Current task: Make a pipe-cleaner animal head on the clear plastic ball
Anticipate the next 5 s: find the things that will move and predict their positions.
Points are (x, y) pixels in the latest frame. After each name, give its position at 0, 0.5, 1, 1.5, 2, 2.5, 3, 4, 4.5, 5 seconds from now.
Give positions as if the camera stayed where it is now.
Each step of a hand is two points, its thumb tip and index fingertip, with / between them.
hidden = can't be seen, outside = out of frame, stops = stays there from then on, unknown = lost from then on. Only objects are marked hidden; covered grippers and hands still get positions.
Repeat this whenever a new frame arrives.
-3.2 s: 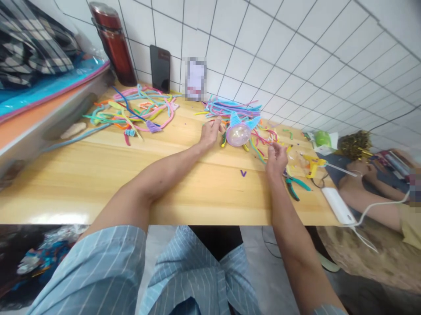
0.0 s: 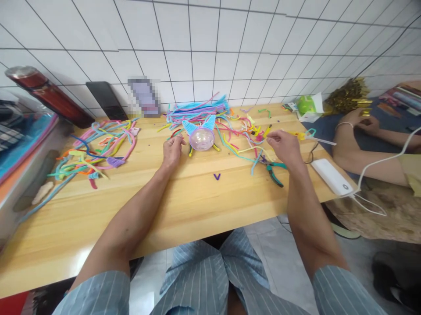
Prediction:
pale yellow pipe cleaner: (250, 149) (249, 145) (243, 145) (253, 133) (239, 151) stops
right hand: (266, 140)/(264, 139) (261, 144)/(259, 145) (254, 146)/(254, 146) (264, 134)/(266, 136) (254, 146)/(251, 143) (254, 146)/(251, 144) (252, 147)/(250, 145) (251, 149)/(250, 147) (245, 153)/(249, 152) (248, 151)/(251, 152)

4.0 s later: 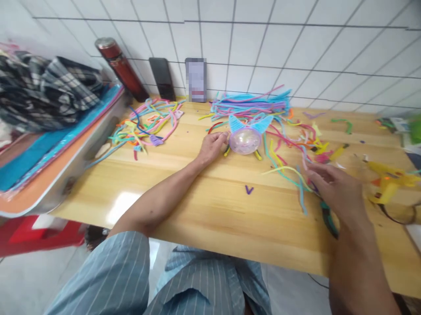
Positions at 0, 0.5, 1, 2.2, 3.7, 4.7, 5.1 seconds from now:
pale yellow pipe cleaner: (284, 169) (279, 168) (282, 167) (325, 154) (278, 172) (331, 175) (287, 161)
right hand: (305, 171)/(303, 167) (293, 173)/(297, 171) (298, 171)/(302, 174) (340, 163)/(332, 164) (295, 174)/(292, 178) (339, 186)/(335, 178) (293, 170)/(294, 172)

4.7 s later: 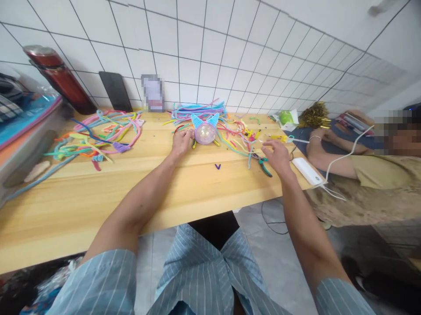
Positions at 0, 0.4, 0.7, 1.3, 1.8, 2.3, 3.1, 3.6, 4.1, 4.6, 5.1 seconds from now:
pale yellow pipe cleaner: (258, 144) (236, 145) (238, 148) (243, 141) (228, 150) (221, 162) (220, 154) (220, 166) (216, 157) (196, 160) (188, 160)
light blue pipe cleaner: (249, 161) (249, 161) (249, 161) (249, 161) (239, 159) (227, 158) stops
left hand: (191, 130)/(193, 139) (189, 130)/(193, 139) (190, 130)/(194, 140) (189, 131)/(192, 140) (221, 147)/(216, 146) (217, 163)/(213, 170) (207, 161)/(205, 165) (214, 169)/(212, 169) (206, 158)/(206, 160) (169, 126)/(178, 132) (92, 117)/(96, 121)
right hand: (263, 147)/(260, 145) (240, 149)/(242, 151) (244, 150)/(246, 149) (246, 148)/(245, 149) (242, 152)/(238, 155) (230, 160)/(229, 164) unknown

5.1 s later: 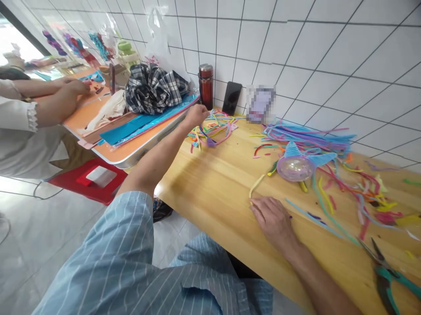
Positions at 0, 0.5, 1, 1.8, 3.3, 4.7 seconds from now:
pale yellow pipe cleaner: (255, 186) (254, 187) (254, 187) (254, 187) (253, 187) (248, 202)
left hand: (208, 114)/(208, 117) (216, 117)/(212, 112) unknown

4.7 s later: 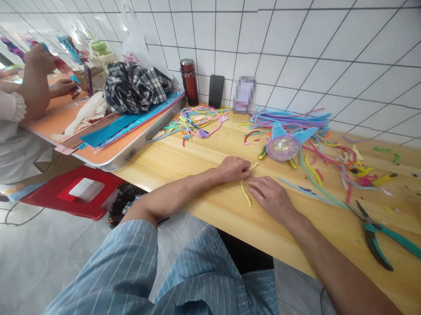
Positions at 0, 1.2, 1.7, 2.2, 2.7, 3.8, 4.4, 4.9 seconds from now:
pale yellow pipe cleaner: (243, 186) (253, 148) (262, 186) (268, 187) (266, 183) (261, 178) (269, 186) (268, 184)
left hand: (248, 173)/(243, 174) (253, 154)/(244, 162) (256, 190)/(255, 186) (258, 187)/(256, 187) (259, 183)/(258, 186) (255, 177)/(251, 181) (257, 179)/(255, 184) (258, 184)/(256, 186)
right hand: (250, 187)/(246, 186) (266, 177)/(262, 172) (282, 174)/(274, 170) (258, 182)/(256, 178) (274, 172)/(271, 167) (266, 180)/(264, 183) (276, 176)/(274, 174) (300, 175)/(294, 171)

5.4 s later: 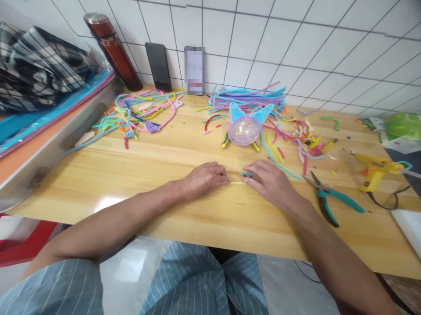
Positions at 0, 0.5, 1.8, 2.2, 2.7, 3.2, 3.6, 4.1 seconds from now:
pale yellow pipe cleaner: (236, 182) (236, 182) (233, 182) (232, 180) (231, 177) (232, 177) (231, 176) (233, 170)
left hand: (224, 183)/(227, 184) (228, 187)/(230, 183) (226, 182)/(225, 183) (226, 181)/(225, 181) (221, 177)/(224, 178) (224, 177)/(224, 177) (221, 175)/(225, 174) (222, 171)/(218, 173)
right hand: (243, 177)/(242, 171) (241, 178)/(240, 173) (239, 181)/(238, 177) (240, 176)/(240, 180) (241, 177)/(238, 180) (243, 175)/(241, 178) (240, 177)/(241, 182) (246, 171)/(246, 178)

